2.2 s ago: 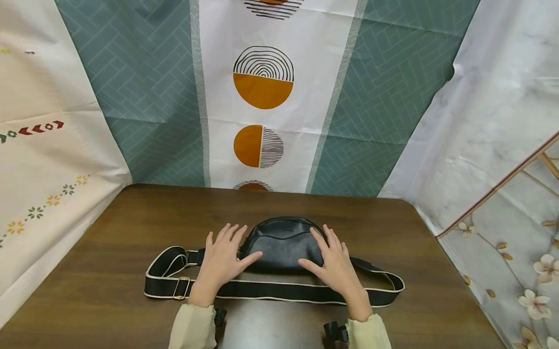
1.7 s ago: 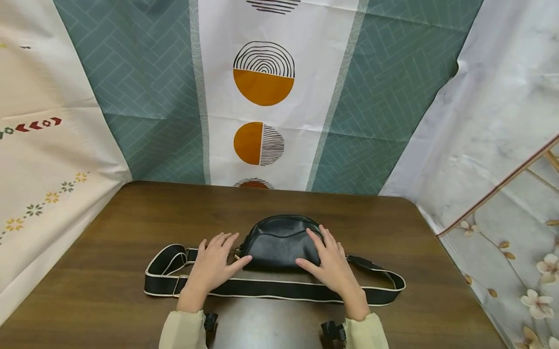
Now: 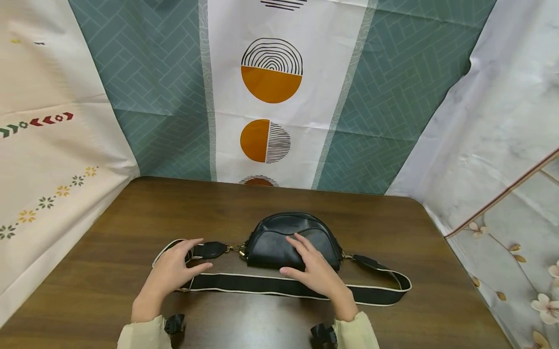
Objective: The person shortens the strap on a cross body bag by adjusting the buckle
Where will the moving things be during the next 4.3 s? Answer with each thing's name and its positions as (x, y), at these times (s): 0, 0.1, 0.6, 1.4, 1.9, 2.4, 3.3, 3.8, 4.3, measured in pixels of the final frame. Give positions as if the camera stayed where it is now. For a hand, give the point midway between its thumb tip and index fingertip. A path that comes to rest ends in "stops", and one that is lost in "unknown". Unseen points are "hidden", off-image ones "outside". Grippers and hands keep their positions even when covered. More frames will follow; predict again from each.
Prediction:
black bag strap with cream edging and gold buckle: (260, 285) (260, 285) (260, 285) (260, 285) (252, 288) (252, 286) (241, 278) (243, 270) (254, 267)
left hand: (204, 252) (203, 255) (196, 268) (187, 283) (183, 285) (190, 280) (217, 269) (240, 267) (253, 268)
right hand: (281, 253) (279, 255) (271, 261) (269, 263) (269, 264) (269, 266) (264, 268) (262, 267) (259, 268)

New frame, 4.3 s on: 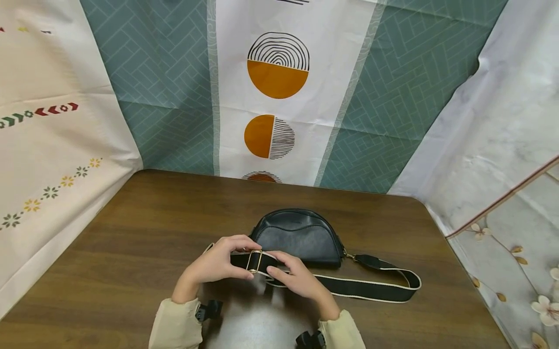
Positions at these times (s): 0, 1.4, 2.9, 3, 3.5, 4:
black bag strap with cream edging and gold buckle: (264, 263) (275, 260) stops
left hand: (256, 263) (272, 263) (277, 265) (276, 265) (270, 262) (273, 261)
right hand: (262, 263) (279, 261) (276, 263) (276, 263) (281, 268) (283, 266)

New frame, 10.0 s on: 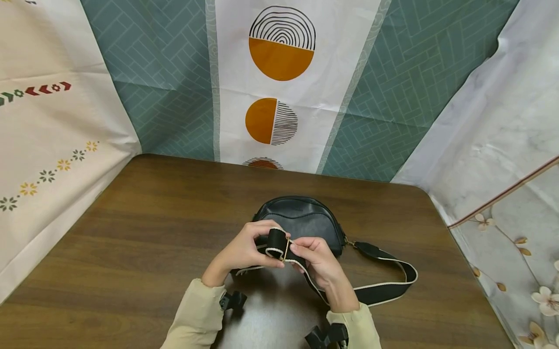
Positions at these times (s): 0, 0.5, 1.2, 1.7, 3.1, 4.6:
right hand: (287, 249) (295, 256) (294, 253) (292, 251) (294, 252) (298, 253)

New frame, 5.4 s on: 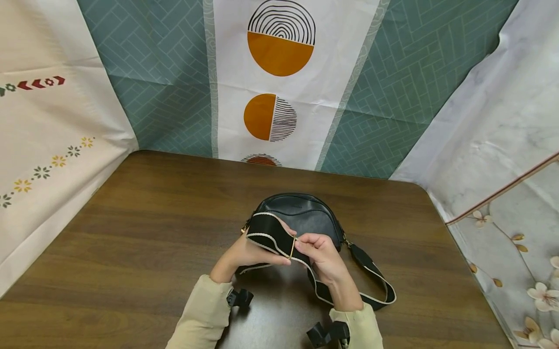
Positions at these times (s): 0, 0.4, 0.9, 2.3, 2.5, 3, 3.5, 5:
right hand: (292, 246) (300, 251) (303, 251) (292, 248) (293, 249) (302, 256) (297, 250) (306, 252)

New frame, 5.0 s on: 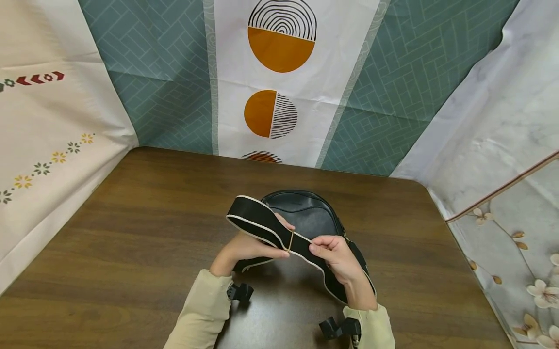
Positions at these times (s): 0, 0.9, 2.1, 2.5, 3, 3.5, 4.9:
left hand: (287, 244) (291, 246) (291, 240) (290, 242) (289, 245) (285, 245) (279, 233)
right hand: (306, 249) (304, 249) (294, 243) (289, 243) (289, 247) (292, 246) (295, 250)

